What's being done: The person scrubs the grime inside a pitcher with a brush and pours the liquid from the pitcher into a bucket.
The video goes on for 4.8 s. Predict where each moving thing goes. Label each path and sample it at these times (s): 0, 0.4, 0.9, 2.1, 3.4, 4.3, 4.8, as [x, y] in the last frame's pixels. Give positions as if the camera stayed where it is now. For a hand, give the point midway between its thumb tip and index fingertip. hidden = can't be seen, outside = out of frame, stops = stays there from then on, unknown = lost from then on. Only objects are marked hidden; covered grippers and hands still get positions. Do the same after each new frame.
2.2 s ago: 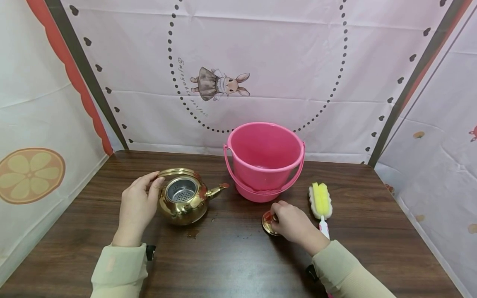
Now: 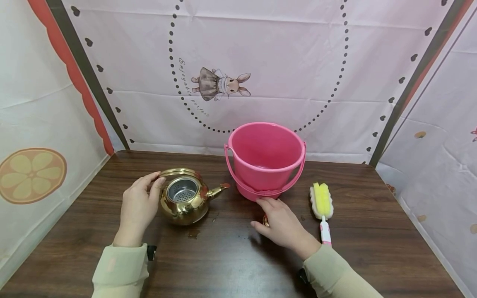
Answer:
right hand: [244, 210] [241, 210] [239, 210] [232, 210] [225, 211] [220, 212] [218, 211]

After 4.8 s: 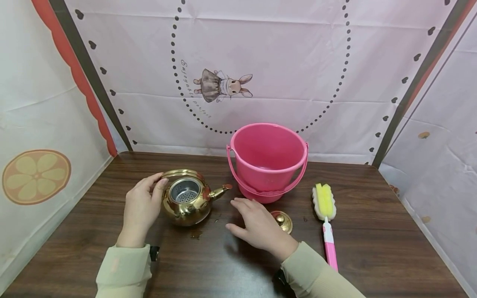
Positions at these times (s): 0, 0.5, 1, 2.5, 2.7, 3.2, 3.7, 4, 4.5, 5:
right hand: [220, 212] [217, 212] [214, 211] [202, 212] [201, 212] unknown

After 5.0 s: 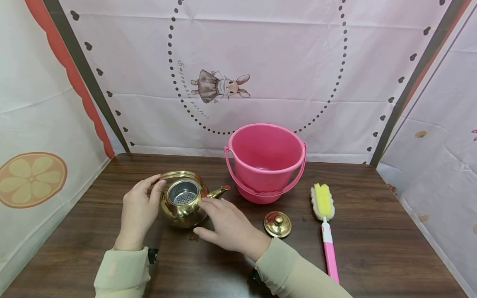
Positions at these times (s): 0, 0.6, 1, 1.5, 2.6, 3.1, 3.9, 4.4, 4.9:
right hand: [188, 213] [184, 214] [182, 214] [177, 211] [175, 208] [177, 204] stops

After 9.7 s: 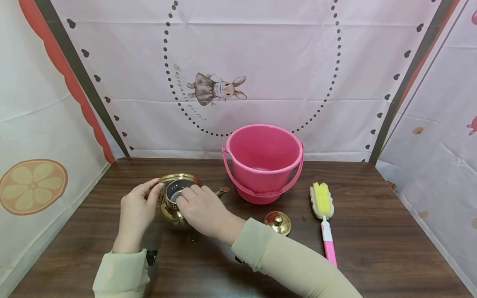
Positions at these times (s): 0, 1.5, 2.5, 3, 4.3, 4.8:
perforated steel tea strainer: [180, 193] [183, 196] [187, 202] [187, 202] [197, 206] [201, 206]
right hand: [173, 200] [180, 205] [186, 210] [186, 211] [194, 214] [198, 214]

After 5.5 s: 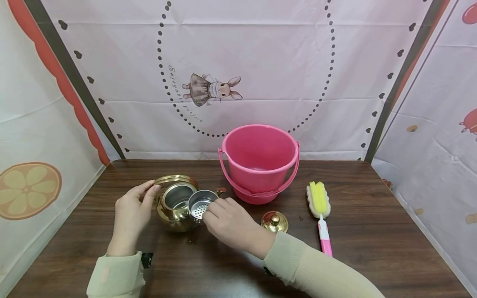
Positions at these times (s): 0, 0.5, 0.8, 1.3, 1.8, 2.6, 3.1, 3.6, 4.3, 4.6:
perforated steel tea strainer: [203, 206] [206, 206] [208, 206] [212, 205] [214, 204] [219, 205] [222, 205] [225, 207] [230, 208] [233, 209]
right hand: [199, 216] [202, 217] [204, 216] [206, 215] [209, 215] [213, 216] [217, 216] [219, 218] [224, 220] [226, 222]

